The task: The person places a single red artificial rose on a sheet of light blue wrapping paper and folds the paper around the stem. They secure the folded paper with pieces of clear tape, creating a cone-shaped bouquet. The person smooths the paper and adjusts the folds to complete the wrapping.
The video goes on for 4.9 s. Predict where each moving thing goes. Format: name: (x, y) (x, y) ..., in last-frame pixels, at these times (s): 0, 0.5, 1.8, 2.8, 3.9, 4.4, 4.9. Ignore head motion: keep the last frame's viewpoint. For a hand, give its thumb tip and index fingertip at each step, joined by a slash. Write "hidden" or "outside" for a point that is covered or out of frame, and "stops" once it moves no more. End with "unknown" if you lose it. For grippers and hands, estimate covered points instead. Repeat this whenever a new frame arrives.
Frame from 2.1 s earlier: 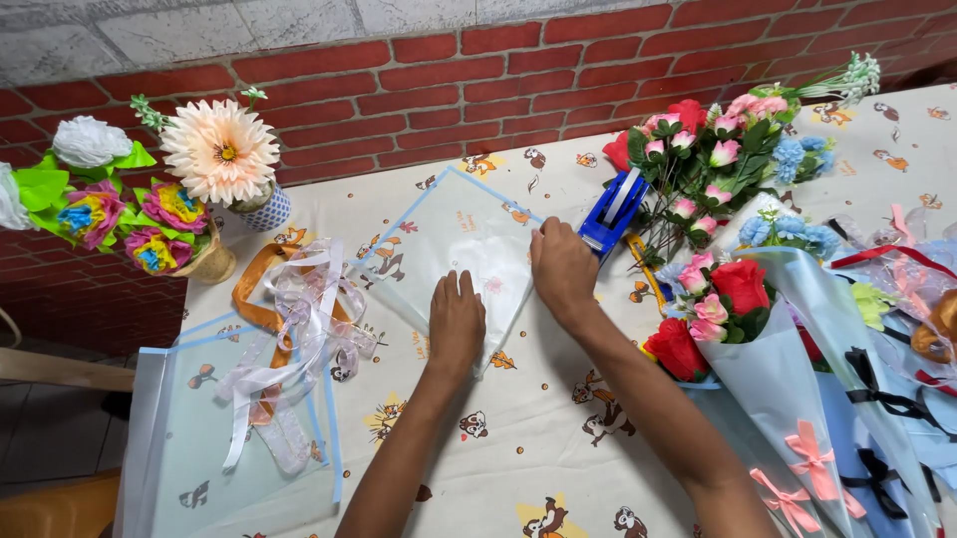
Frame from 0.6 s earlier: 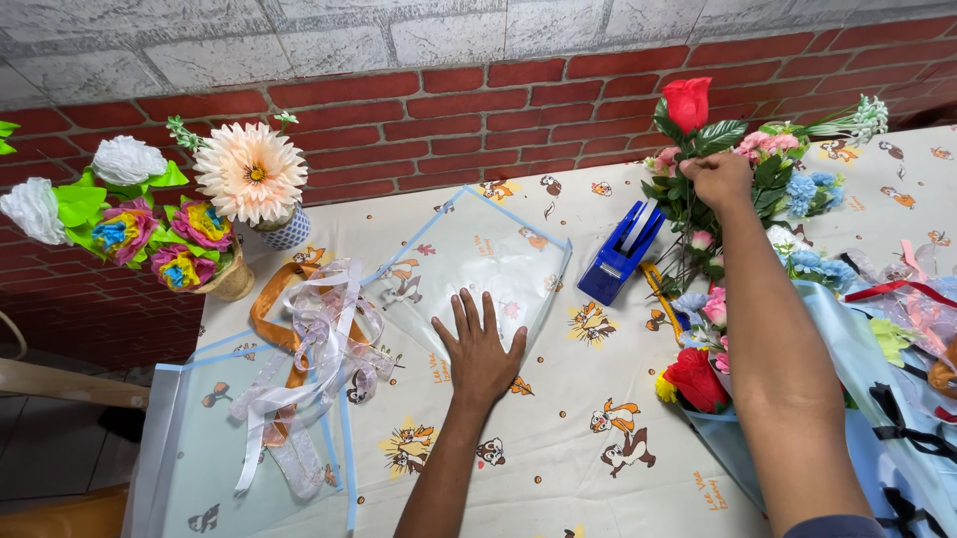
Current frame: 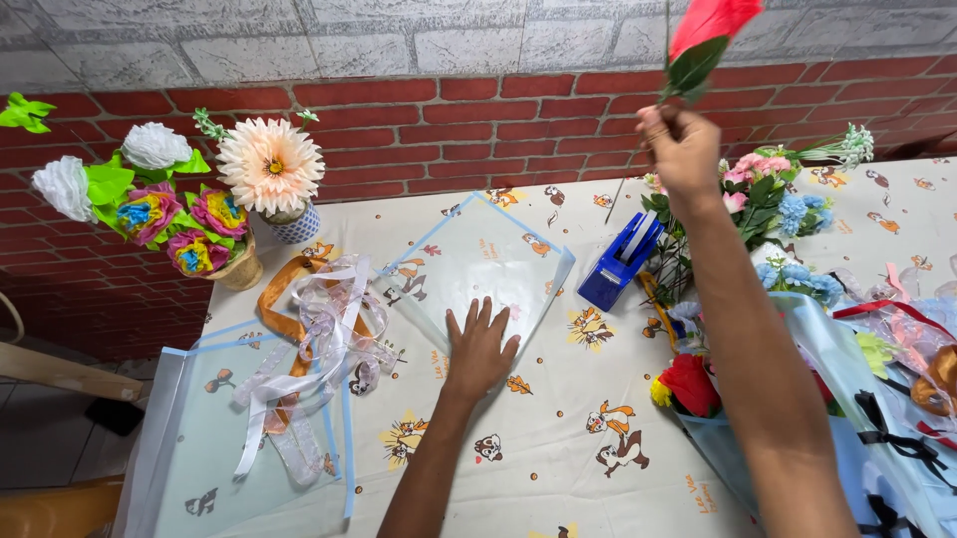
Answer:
single red artificial rose: (688, 72) (489, 229) (422, 258) (408, 274) (428, 264) (461, 264) (466, 263)
translucent light blue wrapping sheet: (478, 281) (478, 281) (478, 281) (478, 281) (486, 275) (488, 331) (484, 335)
left hand: (515, 338)/(506, 311) (483, 291)/(501, 295) (428, 272)/(441, 267) (437, 284)/(428, 290) (438, 279)/(435, 276) (465, 278)/(450, 271) (468, 276)/(447, 270)
right hand: (648, 116)/(638, 115) (480, 267)/(479, 266) (450, 368)/(451, 373) (463, 366)/(467, 371) (470, 350)/(474, 313) (488, 439)/(478, 374) (485, 338)/(492, 317)

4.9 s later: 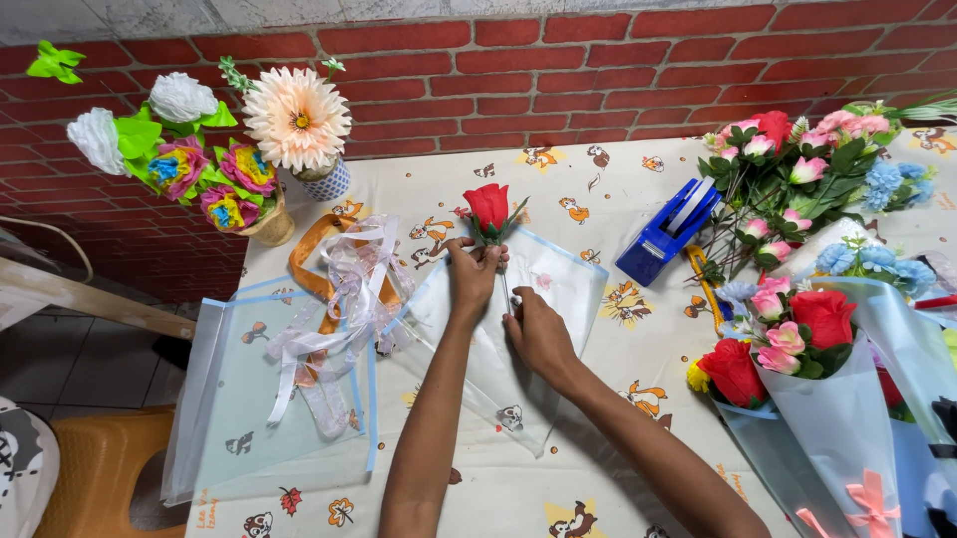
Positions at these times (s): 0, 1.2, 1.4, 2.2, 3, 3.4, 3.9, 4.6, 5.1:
piece of clear tape: hidden hidden hidden hidden hidden hidden (643, 254) (515, 256) (499, 275)
left hand: (495, 248)/(473, 240) (502, 262)/(495, 252) (501, 271)/(496, 255) (521, 308)/(497, 255) (525, 309)/(499, 254) (524, 309)/(498, 255) (522, 311)/(498, 256) stops
right hand: (509, 316)/(517, 294) (505, 337)/(508, 332) (507, 336)/(512, 335) (531, 364)/(535, 359) (661, 227)/(661, 239) (667, 222)/(658, 232) (646, 255)/(638, 258) (535, 285)/(521, 253) (503, 288)/(504, 290)

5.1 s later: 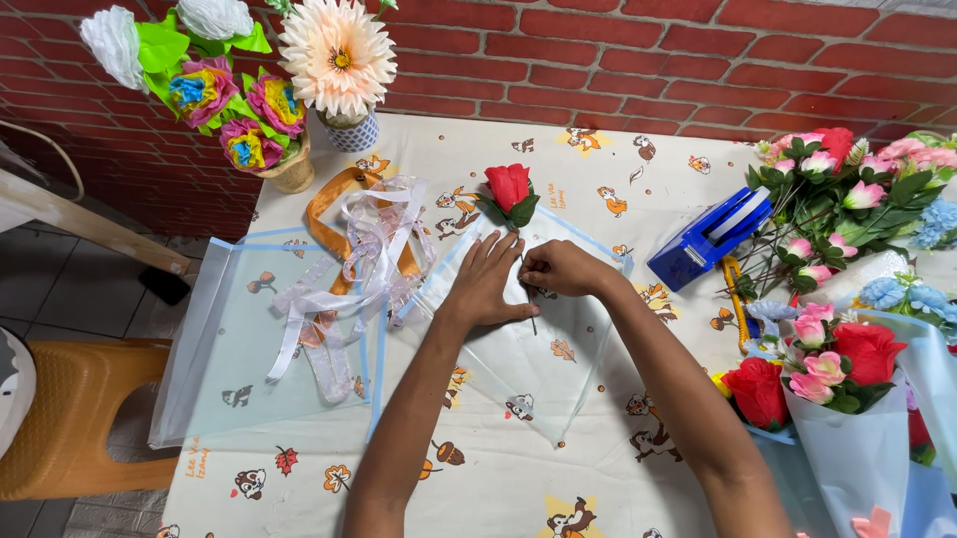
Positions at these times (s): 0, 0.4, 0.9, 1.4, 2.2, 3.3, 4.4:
translucent light blue wrapping sheet: (523, 302) (523, 302) (523, 302) (523, 302) (523, 302) (521, 294) (543, 257)
left hand: (539, 313)/(522, 244) (539, 313)/(521, 252) (543, 315)/(521, 245) (542, 313)/(522, 242) (525, 272)/(520, 245) (508, 287)/(494, 253) (560, 356)/(549, 339)
right hand: (523, 279)/(524, 281) (527, 282)/(525, 262) (529, 279)/(530, 241) (525, 282)/(543, 257) (528, 282)/(546, 258) (561, 267)/(557, 248) (646, 263)/(646, 257)

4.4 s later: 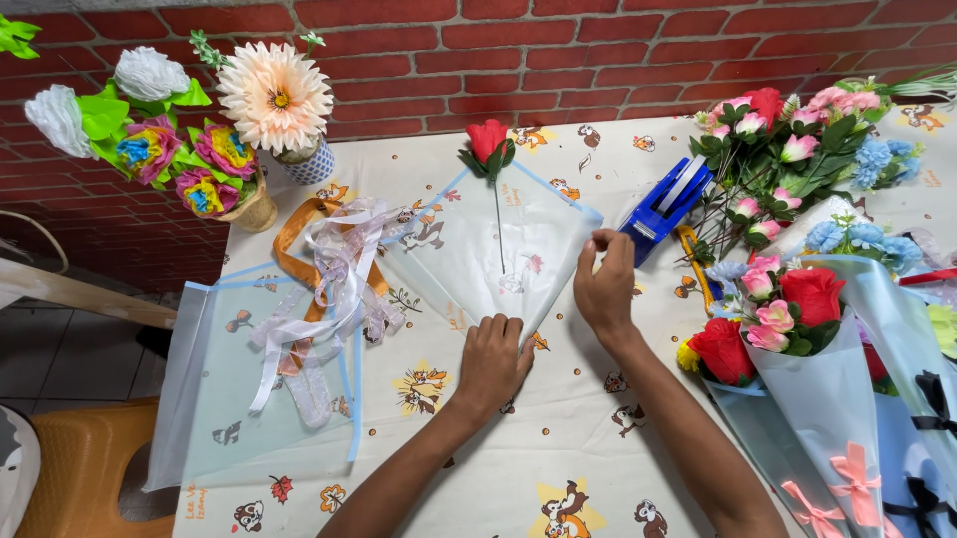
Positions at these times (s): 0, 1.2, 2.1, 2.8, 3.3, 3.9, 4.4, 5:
piece of clear tape: hidden hidden hidden hidden (634, 243) (560, 296) (527, 351) (518, 343)
left hand: (531, 343)/(519, 329) (514, 372)/(508, 367) (505, 368)/(542, 316) (511, 373)/(546, 309) (515, 375)/(550, 311) (518, 377)/(550, 306) stops
right hand: (593, 242)/(593, 236) (540, 275)/(545, 245) (548, 269)/(543, 242) (644, 222)/(642, 228) (632, 239)/(631, 247) (567, 293)/(559, 292) (534, 354)/(530, 350) (521, 347)/(520, 343)

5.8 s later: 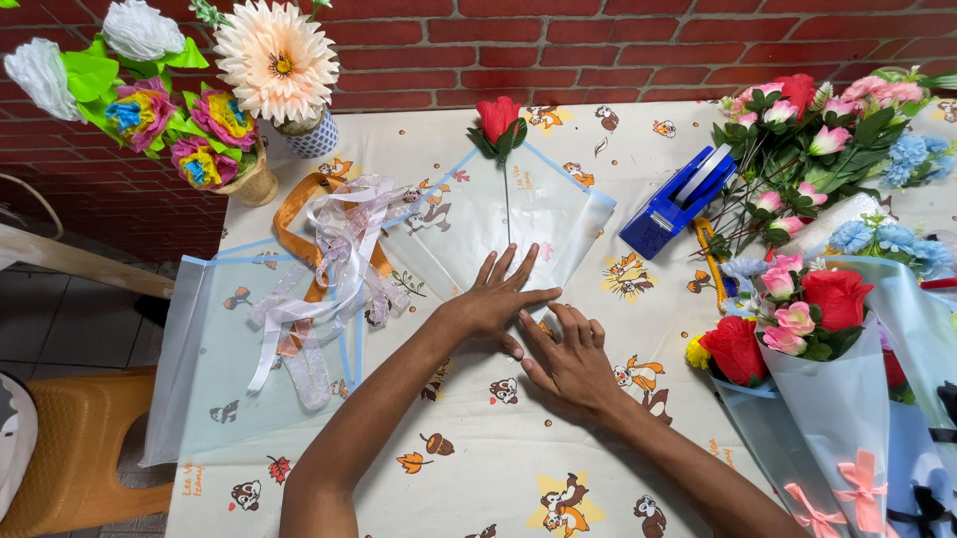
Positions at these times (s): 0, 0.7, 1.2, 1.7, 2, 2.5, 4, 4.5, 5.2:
translucent light blue wrapping sheet: (505, 239) (504, 249) (485, 263) (482, 267) (486, 269) stops
piece of clear tape: hidden hidden hidden hidden hidden (669, 214) (632, 252) (585, 229) (573, 240)
left hand: (519, 362)/(560, 293) (515, 381)/(555, 305) (505, 393)/(544, 328) (548, 315)/(555, 296) (554, 321)/(573, 288) (556, 325)/(577, 288) stops
right hand: (525, 358)/(524, 318) (563, 300)/(557, 298) (564, 257)/(571, 228) (572, 255)/(573, 226) (652, 237)/(641, 235) (668, 216)/(668, 227) (632, 250)/(634, 251) (580, 240)/(584, 217) (571, 243)/(574, 241)

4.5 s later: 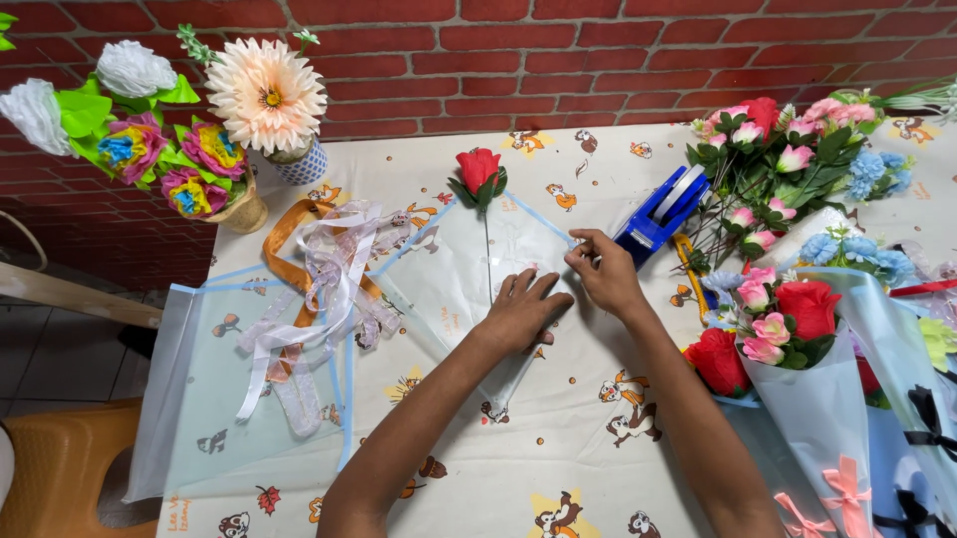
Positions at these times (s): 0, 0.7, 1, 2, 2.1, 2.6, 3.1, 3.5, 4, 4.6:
piece of clear tape: hidden hidden hidden hidden hidden hidden (632, 250) (601, 277) (496, 284) (487, 297)
left hand: (552, 338)/(570, 300) (551, 339)/(572, 302) (551, 338)/(571, 299) (553, 335)/(573, 296) (552, 335)/(572, 298) (552, 336)/(572, 297) (552, 337)/(572, 301) (556, 337)/(560, 286) (478, 285)/(477, 280) (479, 298)/(479, 298)
right hand: (568, 256)/(571, 234) (560, 260)/(563, 257) (564, 251)/(575, 249) (661, 237)/(675, 235) (655, 229)/(647, 243) (644, 229)/(648, 239) (629, 250)/(628, 259) (605, 270)/(602, 271) (504, 298)/(500, 273) (494, 301)/(495, 298)

